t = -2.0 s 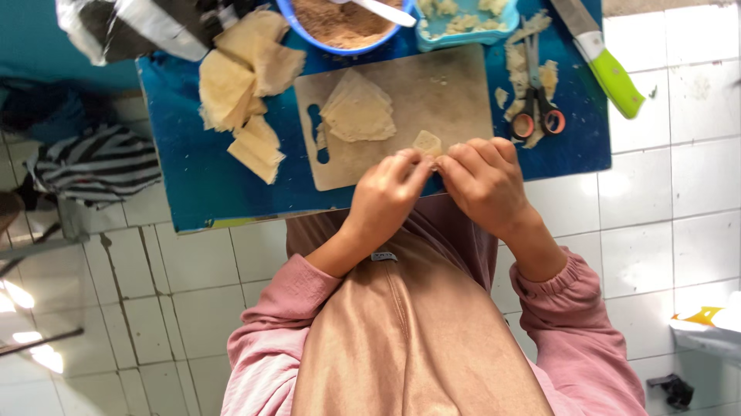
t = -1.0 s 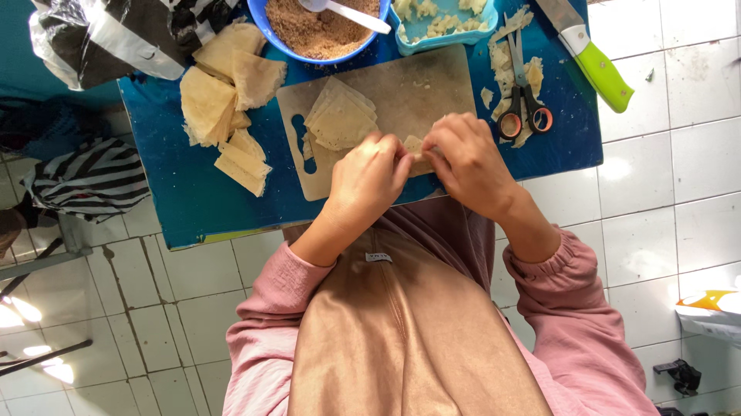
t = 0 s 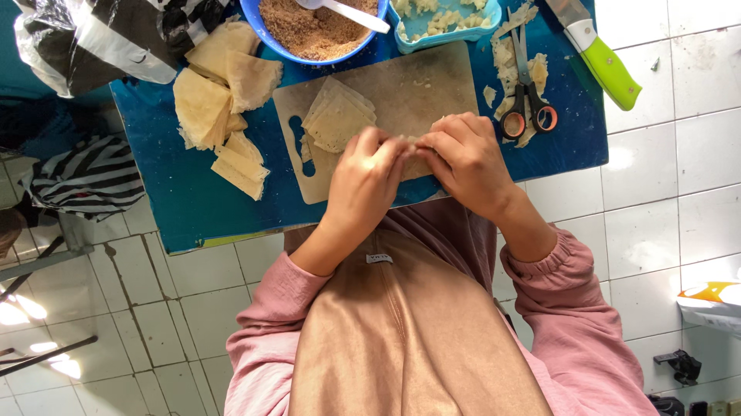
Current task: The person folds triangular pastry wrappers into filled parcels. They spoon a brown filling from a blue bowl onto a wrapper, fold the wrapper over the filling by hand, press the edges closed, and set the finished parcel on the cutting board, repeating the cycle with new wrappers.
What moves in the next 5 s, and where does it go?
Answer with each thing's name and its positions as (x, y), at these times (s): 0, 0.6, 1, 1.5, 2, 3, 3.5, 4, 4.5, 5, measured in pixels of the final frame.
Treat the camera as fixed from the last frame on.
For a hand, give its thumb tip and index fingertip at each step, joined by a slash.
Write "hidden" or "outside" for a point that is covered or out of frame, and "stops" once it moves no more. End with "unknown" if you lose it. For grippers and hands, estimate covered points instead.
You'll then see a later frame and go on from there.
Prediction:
white plastic spoon: (345, 12) (345, 12) (345, 12) (345, 12) (345, 12) outside (451, 110) (430, 159) (321, 10) (336, 10)
triangular pastry wrapper: (411, 142) (408, 127) hidden hidden hidden hidden hidden hidden hidden hidden
triangular pastry wrapper: (338, 118) (338, 118) (338, 118) (347, 104) (410, 123) (412, 125) (407, 138) (409, 140) (417, 138) (409, 133)
left hand: (407, 155)/(404, 143) (359, 133)/(356, 104) (332, 113)/(326, 105) (333, 95)/(321, 98) (332, 112)/(320, 101) (395, 135)/(392, 126) (388, 146)/(378, 120) (390, 147)/(380, 117) (402, 147)/(398, 132) (403, 149)/(399, 141)
right hand: (422, 152)/(422, 143) (422, 134)/(422, 121) outside (392, 144)/(383, 133) (460, 132)/(448, 118) outside (506, 109)/(489, 102) (453, 201)/(445, 190) (355, 2)/outside (429, 135)/(436, 125)

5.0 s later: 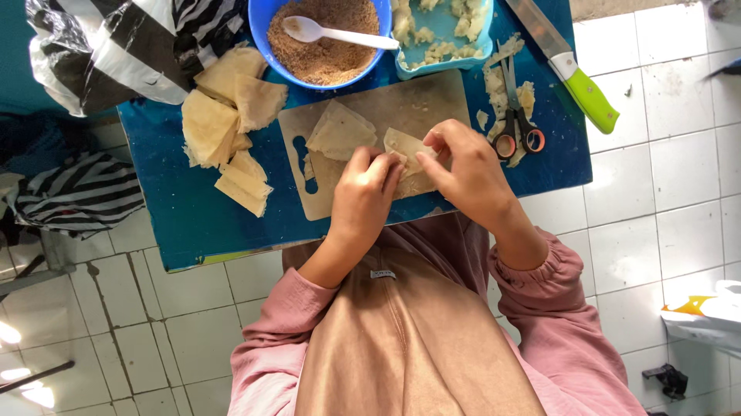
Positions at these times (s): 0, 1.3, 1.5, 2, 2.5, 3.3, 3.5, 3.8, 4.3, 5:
triangular pastry wrapper: (406, 153) (397, 148) (397, 150) (394, 151) (397, 166) (402, 163) (404, 159) (396, 147) hidden hidden
triangular pastry wrapper: (340, 132) (340, 132) (340, 132) (340, 132) (340, 132) (340, 132) (340, 132) (340, 132) (340, 132) (375, 156)
left hand: (400, 167)/(396, 160) (396, 165)/(392, 157) (395, 169)/(390, 164) (380, 150)/(374, 142) (382, 184)/(385, 167) (387, 174)/(392, 161) (383, 175)/(391, 148) (341, 162)/(339, 123) (316, 131)/(303, 123) (317, 122)/(312, 121)
right hand: (424, 154)/(431, 145) (412, 163)/(412, 157) (410, 166)/(413, 158) (405, 164)/(405, 155) (408, 169)/(413, 165) (410, 170)/(413, 163) (411, 168)/(406, 156) (404, 158)/(406, 136) outside (415, 169)/(410, 165)

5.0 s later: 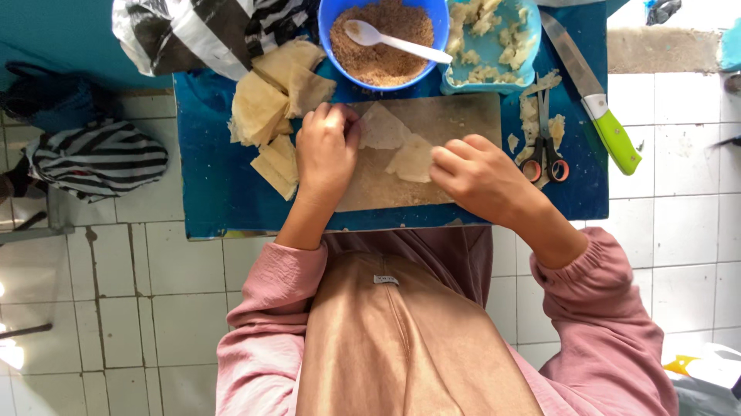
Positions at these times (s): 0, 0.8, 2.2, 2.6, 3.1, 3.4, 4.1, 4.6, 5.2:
white plastic spoon: (395, 43) (394, 31) (430, 193) (401, 45) (391, 49) stops
triangular pastry wrapper: (412, 161) (432, 170) (416, 175) (420, 178) (413, 171) (409, 166) (410, 166) (410, 164) (409, 159)
left hand: (358, 123)/(354, 121) (414, 168)/(408, 160) (395, 176)/(388, 146) (404, 179)/(402, 145) (407, 177)/(405, 171) (406, 178)/(403, 159) (404, 191)/(402, 181) (403, 179)/(399, 173) (404, 168)/(395, 165)
right hand: (444, 180)/(440, 176) (412, 33)/(416, 29) (447, 228)/(446, 219) (422, 66)/(419, 44) (432, 178)/(440, 174) (423, 172)/(427, 158) (423, 182)/(423, 175) (415, 176)/(420, 171) (415, 171)/(419, 166)

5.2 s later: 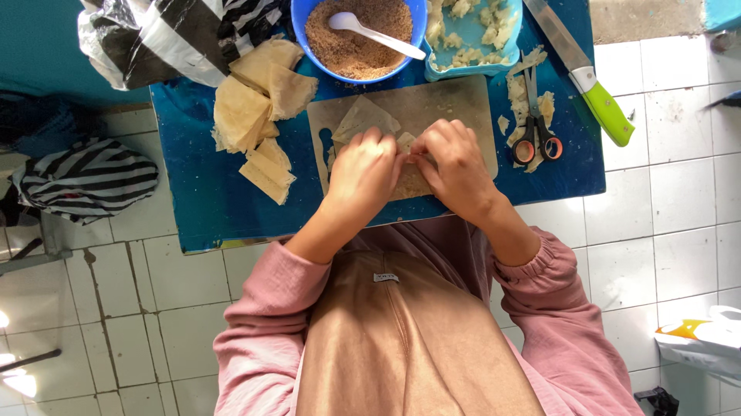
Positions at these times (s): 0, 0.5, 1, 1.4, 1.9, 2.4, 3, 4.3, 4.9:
white plastic spoon: (375, 36) (375, 36) (375, 36) (375, 36) (375, 36) (375, 36) (375, 36) outside (434, 157)
triangular pastry wrapper: (405, 147) (411, 156) (413, 160) (415, 158) (410, 138) hidden hidden hidden hidden
triangular pastry wrapper: (365, 118) (365, 118) (365, 118) (365, 118) (365, 118) (365, 118) (400, 133) (390, 150) (394, 156)
left hand: (401, 157)/(391, 155) (400, 173)/(408, 157) (407, 169)/(404, 160) (390, 175)/(405, 143) (348, 140)/(351, 111) (365, 128)/(354, 117) (387, 131)/(379, 115) (379, 159)/(374, 135) (377, 164)/(371, 134)
right hand: (412, 159)/(416, 153) (416, 172)/(418, 163) (419, 173)/(421, 166) (427, 170)/(424, 154) (415, 146)/(417, 135) outside (418, 136)/(423, 132) outside (459, 162)/(455, 157)

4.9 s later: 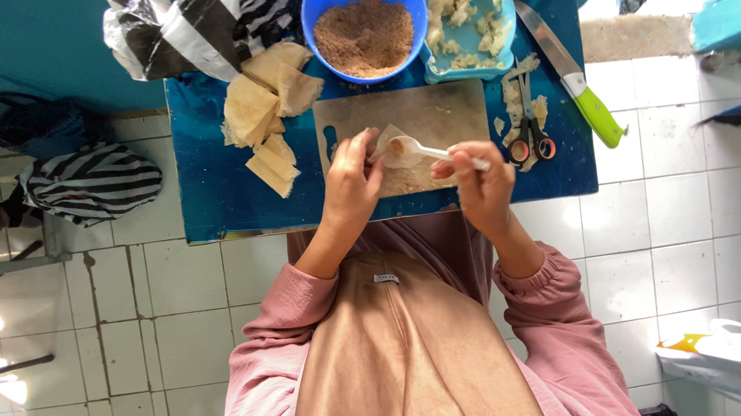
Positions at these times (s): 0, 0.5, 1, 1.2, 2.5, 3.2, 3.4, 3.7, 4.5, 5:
white plastic spoon: (435, 153) (458, 123) (382, 37) stops
left hand: (380, 160)/(375, 131) (388, 150)/(383, 129) (393, 152)/(386, 142) (392, 153)/(387, 147) (385, 174)/(392, 153) (389, 175)/(393, 153) (389, 173)/(392, 155) (390, 170)/(392, 152) (391, 170)/(391, 156) (390, 168)/(389, 157)
right hand: (459, 155)/(455, 151) (504, 122)/(493, 119) (425, 36)/(432, 21) (421, 151)/(423, 140) (398, 135)/(401, 128) (395, 118)/(402, 114) (389, 101)/(379, 94) unknown

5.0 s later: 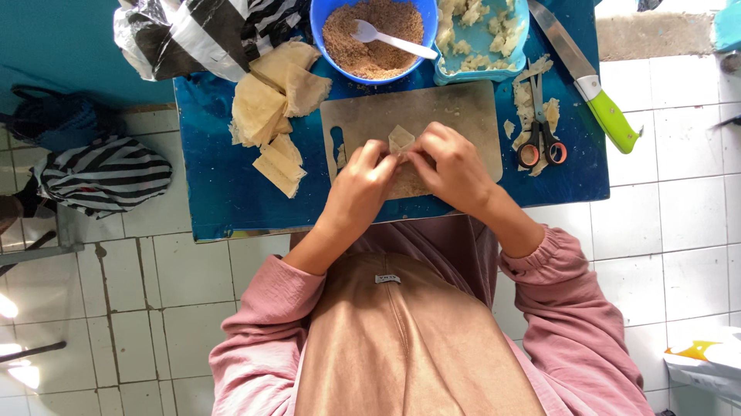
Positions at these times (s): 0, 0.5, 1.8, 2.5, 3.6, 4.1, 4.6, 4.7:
folded pastry wrapper strip: (284, 161) (284, 161) (284, 161) (284, 161) (284, 161) (296, 156) (349, 149) (349, 148)
left hand: (397, 171)/(396, 159) (395, 162)/(392, 155) (392, 150)/(394, 138) (388, 148)/(392, 129) (268, 156)/(248, 141) (285, 166)/(268, 149) (321, 161)/(305, 131) (350, 164)/(340, 136)
right hand: (411, 157)/(415, 152) (411, 164)/(410, 154) (407, 148)/(406, 139) (408, 138)/(408, 130) outside (292, 154)/(289, 140) (356, 149)/(354, 105) (361, 153)/(357, 107)

